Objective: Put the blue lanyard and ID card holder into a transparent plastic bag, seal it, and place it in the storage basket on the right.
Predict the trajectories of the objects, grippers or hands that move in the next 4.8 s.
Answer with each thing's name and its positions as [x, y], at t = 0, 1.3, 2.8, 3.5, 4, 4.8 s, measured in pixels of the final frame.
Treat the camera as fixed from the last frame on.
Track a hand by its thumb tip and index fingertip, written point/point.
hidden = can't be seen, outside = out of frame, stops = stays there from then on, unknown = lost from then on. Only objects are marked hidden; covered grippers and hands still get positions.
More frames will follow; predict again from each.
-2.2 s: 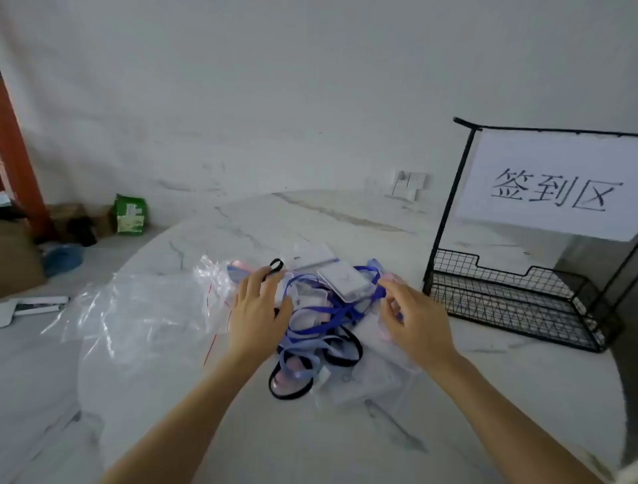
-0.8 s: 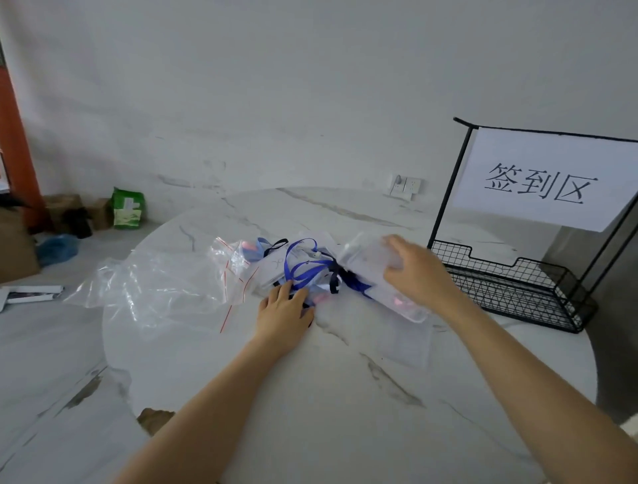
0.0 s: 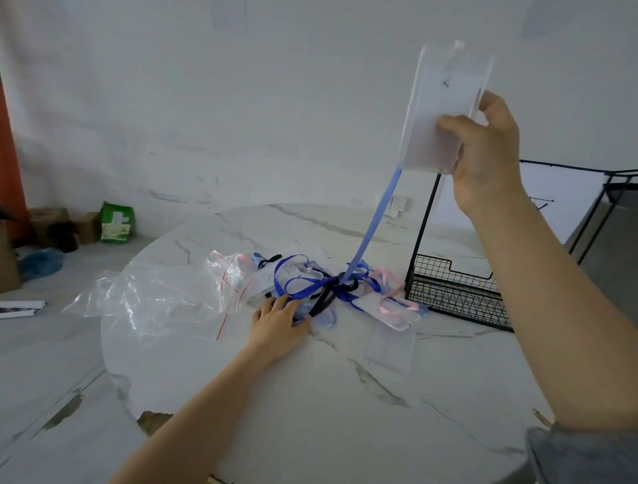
ID card holder with light blue lanyard: [444, 110] [338, 230] [263, 255] [300, 273] [303, 276] [344, 328]
left hand: [305, 314]/[301, 294] [316, 221]/[326, 232] [244, 259]/[241, 252] [282, 271]/[286, 264] [282, 272]/[286, 267] [344, 311]/[354, 305]
right hand: [438, 121]/[456, 94] [357, 250]/[348, 246] [347, 305]/[367, 337] [394, 282]/[400, 315] [372, 309]/[376, 351] [446, 252]/[423, 249]

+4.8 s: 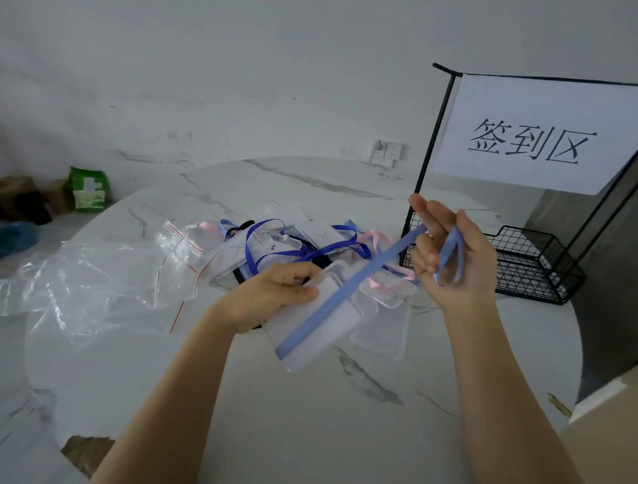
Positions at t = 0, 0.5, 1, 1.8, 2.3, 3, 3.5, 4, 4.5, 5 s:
ID card holder with light blue lanyard: [319, 317] [261, 245] [219, 247] [306, 286] [311, 293] [329, 276] [327, 276] [332, 273] [344, 294] [326, 314]
transparent zip bag with red seal line: hidden hidden hidden hidden hidden hidden [120, 298] [151, 244] [292, 239] [298, 253]
left hand: [321, 292]/[334, 285] [269, 241]/[267, 243] [194, 249]/[201, 251] [292, 254]/[298, 260] [287, 250]/[284, 280] [246, 236]/[250, 235] [168, 281]/[156, 274] [166, 224]/[169, 226] [297, 264]/[295, 265] [313, 263]/[309, 262]
right hand: [454, 212]/[421, 209] [366, 243]/[356, 267] [298, 294]/[307, 303] [321, 273]/[328, 279] [315, 286]/[334, 231] [338, 274]/[345, 255] [335, 275]/[343, 262] [339, 267]/[345, 246] [352, 288]/[348, 235] [338, 306]/[323, 271]

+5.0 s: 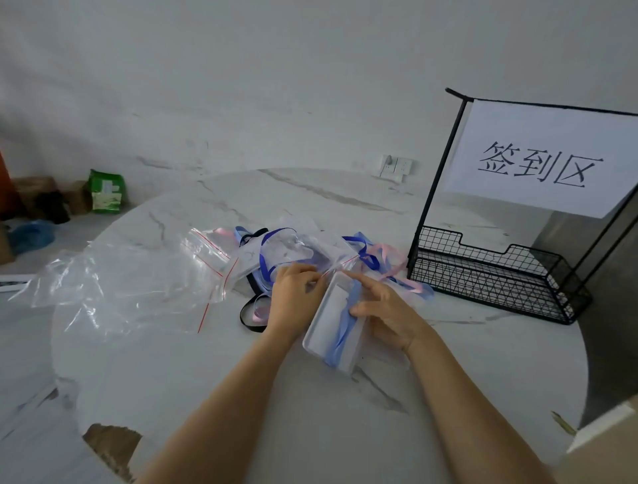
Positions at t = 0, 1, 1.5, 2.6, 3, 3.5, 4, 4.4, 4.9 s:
ID card holder with light blue lanyard: [336, 321] [356, 326] [364, 335] [380, 264] [374, 265] [367, 272] [360, 274] [359, 277] [339, 296]
transparent zip bag with red seal line: [311, 261] [314, 275] [309, 288] [296, 285] [297, 287] [307, 295] [323, 301] [325, 326] [336, 312]
left hand: [324, 272]/[320, 271] [308, 277]/[324, 248] [322, 279]/[331, 261] [317, 263]/[318, 265] [320, 265]/[321, 267] [330, 271]/[334, 274] [343, 275]/[311, 236] [348, 306]/[346, 295] [332, 258]/[343, 262]
right hand: [347, 314]/[334, 279] [372, 317]/[347, 284] [370, 327]/[344, 282] [390, 267]/[398, 259] [385, 265]/[394, 251] [378, 267]/[392, 238] [370, 264]/[386, 229] [362, 279]/[376, 245] [352, 266]/[342, 246]

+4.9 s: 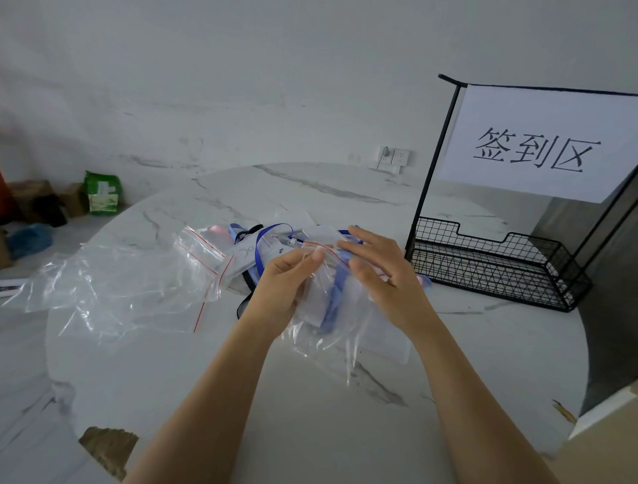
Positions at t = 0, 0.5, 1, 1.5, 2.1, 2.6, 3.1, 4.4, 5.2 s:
ID card holder with light blue lanyard: [334, 291] [331, 311] [335, 337] [334, 336] [336, 336] [340, 339] [341, 340] [342, 348] [340, 355]
transparent zip bag with red seal line: [331, 307] [335, 298] [333, 324] [331, 322] [333, 321] [336, 324] [337, 324] [339, 331] [337, 337]
left hand: [326, 253]/[337, 256] [295, 234]/[325, 242] [299, 261]/[316, 266] [297, 255]/[315, 256] [297, 255]/[316, 255] [301, 257]/[321, 260] [302, 256]/[323, 260] [332, 270]/[333, 275] [335, 278]/[335, 276]
right hand: [345, 260]/[335, 240] [363, 254]/[354, 257] [354, 271]/[351, 272] [363, 259]/[359, 265] [367, 260]/[365, 264] [363, 260]/[358, 267] [363, 263]/[360, 268] [349, 271]/[348, 271] [341, 277]/[341, 275]

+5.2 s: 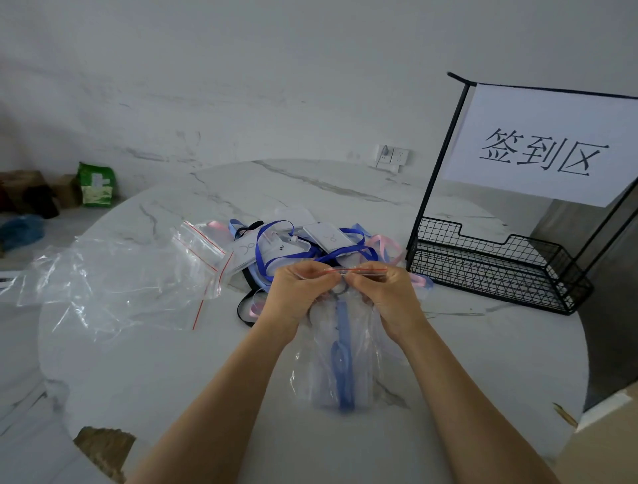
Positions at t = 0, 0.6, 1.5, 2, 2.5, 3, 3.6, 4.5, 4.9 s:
ID card holder with light blue lanyard: [343, 355] [343, 355] [348, 347] [350, 336] [358, 286] [380, 270] [533, 258] [444, 240] [435, 249]
transparent zip bag with red seal line: [340, 337] [339, 337] [345, 331] [347, 318] [365, 272] [386, 257] [537, 251] [445, 234] [436, 243]
left hand: [338, 277]/[339, 275] [333, 274]/[337, 272] [321, 264]/[330, 266] [309, 249]/[336, 262] [339, 303]/[334, 305] [322, 256]/[331, 277] [327, 286]/[319, 259] [326, 289]/[320, 264] [326, 288]/[318, 264]
right hand: [344, 276]/[345, 274] [346, 273]/[348, 274] [355, 267]/[356, 270] [364, 258]/[362, 264] [390, 240]/[386, 237] [388, 247]/[387, 248] [533, 237]/[532, 247] [441, 227]/[447, 234] [438, 238]/[451, 238]

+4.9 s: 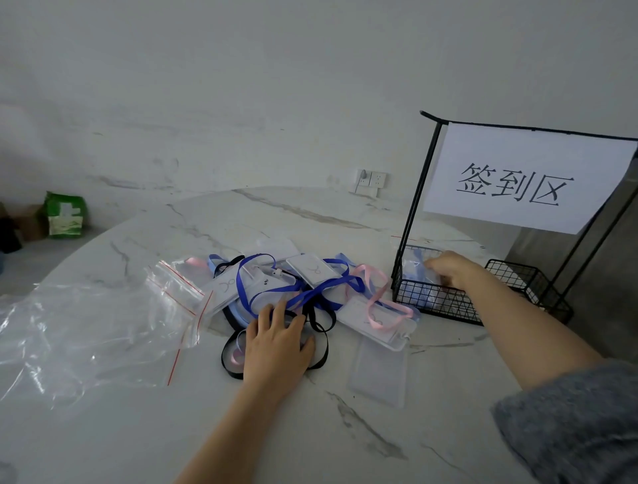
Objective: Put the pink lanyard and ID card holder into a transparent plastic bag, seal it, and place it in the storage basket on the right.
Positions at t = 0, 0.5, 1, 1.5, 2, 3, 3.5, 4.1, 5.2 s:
transparent zip bag with red seal line: [420, 271] [429, 285] stops
ID card holder with pink lanyard: [376, 320] [376, 320] [376, 320] [372, 310] [423, 219] [11, 97] [279, 244] [270, 282] [251, 283]
left hand: [312, 326]/[303, 300] [312, 326]/[304, 302] [309, 330]/[303, 305] [310, 332]/[303, 302] [309, 289]/[303, 270] [91, 153]/[79, 164] [259, 251]/[269, 238] [269, 279]/[260, 273] [261, 294]/[272, 278]
right hand: [421, 266]/[433, 265] [400, 251]/[394, 256] [372, 342]/[374, 320] [388, 321]/[389, 301] [453, 185]/[448, 191] [558, 146]/[543, 113] [384, 283]/[368, 266] [325, 285]/[335, 308] [340, 311]/[359, 340]

